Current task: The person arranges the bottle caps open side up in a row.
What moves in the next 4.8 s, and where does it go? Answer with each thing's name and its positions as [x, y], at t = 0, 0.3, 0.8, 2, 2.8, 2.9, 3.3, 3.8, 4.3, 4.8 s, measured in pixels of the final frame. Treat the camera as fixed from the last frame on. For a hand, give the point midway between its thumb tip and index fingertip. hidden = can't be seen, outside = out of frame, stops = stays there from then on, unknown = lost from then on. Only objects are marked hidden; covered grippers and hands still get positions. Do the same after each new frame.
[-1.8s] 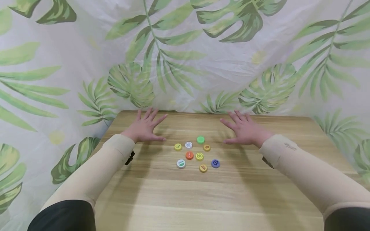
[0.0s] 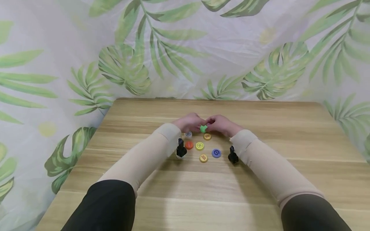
green bottle cap: [204, 129] [204, 129] [203, 127] [201, 115] [201, 118] [201, 119] stops
left hand: [199, 124] [198, 124] [197, 123] [192, 112] [192, 113] [191, 114] [191, 114] [190, 115] [182, 117] [178, 122]
right hand: [198, 127] [198, 128] [198, 127] [198, 113] [197, 116] [197, 116] [197, 118] [197, 119] [198, 121] [189, 129]

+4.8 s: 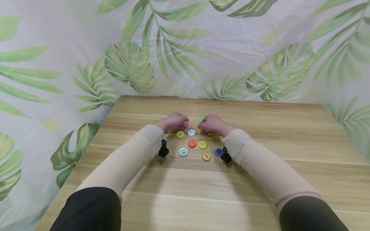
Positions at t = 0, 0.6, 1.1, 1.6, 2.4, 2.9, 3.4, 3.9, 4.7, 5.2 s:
small white bottle cap: [191, 133] [191, 131] [199, 116] [207, 113] [214, 118] [215, 120] [213, 120] [210, 120] [204, 119] [204, 119]
left hand: [182, 121] [185, 125] [190, 113] [197, 108] [203, 108] [206, 109] [198, 107] [196, 111] [188, 110] [179, 112]
right hand: [192, 128] [187, 131] [194, 115] [203, 110] [209, 116] [210, 117] [208, 117] [206, 117] [200, 117] [203, 116]

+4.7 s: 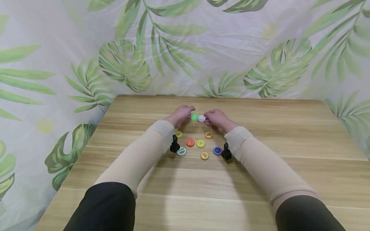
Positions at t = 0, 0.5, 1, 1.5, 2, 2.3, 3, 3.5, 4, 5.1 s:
yellow bottle cap: [179, 134] [179, 134] [179, 134] [179, 134] [181, 132] [183, 131] [192, 113] [205, 113] [211, 115] [211, 119]
left hand: [185, 108] [176, 110] [163, 121] [165, 128] [173, 130] [174, 129] [183, 110] [195, 109] [202, 111] [198, 115]
right hand: [197, 115] [200, 115] [184, 121] [179, 127] [177, 133] [179, 133] [187, 113] [201, 110] [208, 112] [207, 117]

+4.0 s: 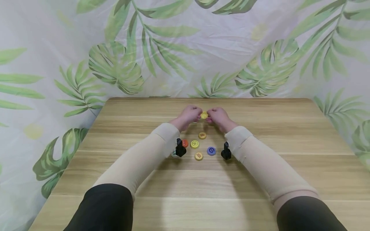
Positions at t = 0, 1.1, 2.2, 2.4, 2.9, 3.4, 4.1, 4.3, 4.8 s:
golden-orange bottle cap: [202, 135] [202, 135] [202, 135] [202, 135] [204, 131] [205, 130] [207, 118] [208, 117] [209, 114]
left hand: [195, 112] [191, 116] [191, 127] [191, 131] [195, 130] [196, 128] [198, 115] [198, 114] [199, 111]
right hand: [201, 112] [201, 118] [199, 120] [198, 128] [198, 132] [201, 131] [202, 117] [203, 115] [205, 112]

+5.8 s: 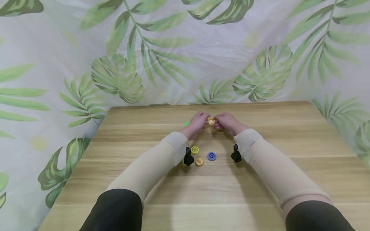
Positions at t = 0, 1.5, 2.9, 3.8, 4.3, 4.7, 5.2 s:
red-orange bottle cap: [185, 148] [185, 148] [198, 136] [203, 119] [212, 117] [217, 119] [220, 122]
left hand: [202, 115] [183, 122] [188, 135] [194, 116] [201, 112] [206, 112] [210, 114]
right hand: [206, 120] [204, 123] [193, 138] [199, 117] [208, 113] [213, 116] [215, 118]

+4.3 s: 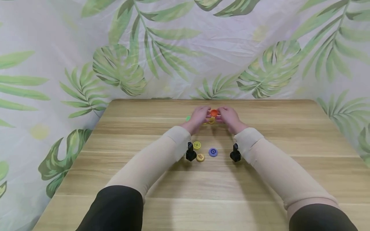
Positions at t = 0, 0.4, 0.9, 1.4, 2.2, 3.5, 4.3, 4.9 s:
red-orange bottle cap: [214, 113] [220, 116] [223, 119] [221, 119] [218, 120] hidden hidden hidden
white bottle cap with green logo: [177, 153] [177, 153] [177, 153] [177, 153] [177, 153] [198, 132] [205, 129] [205, 127]
left hand: [203, 108] [209, 108] [213, 110] [197, 105] [174, 122] [185, 125] [196, 126] [195, 125]
right hand: [211, 109] [216, 113] [218, 115] [216, 116] [217, 116] [201, 129] [200, 132] [199, 128]

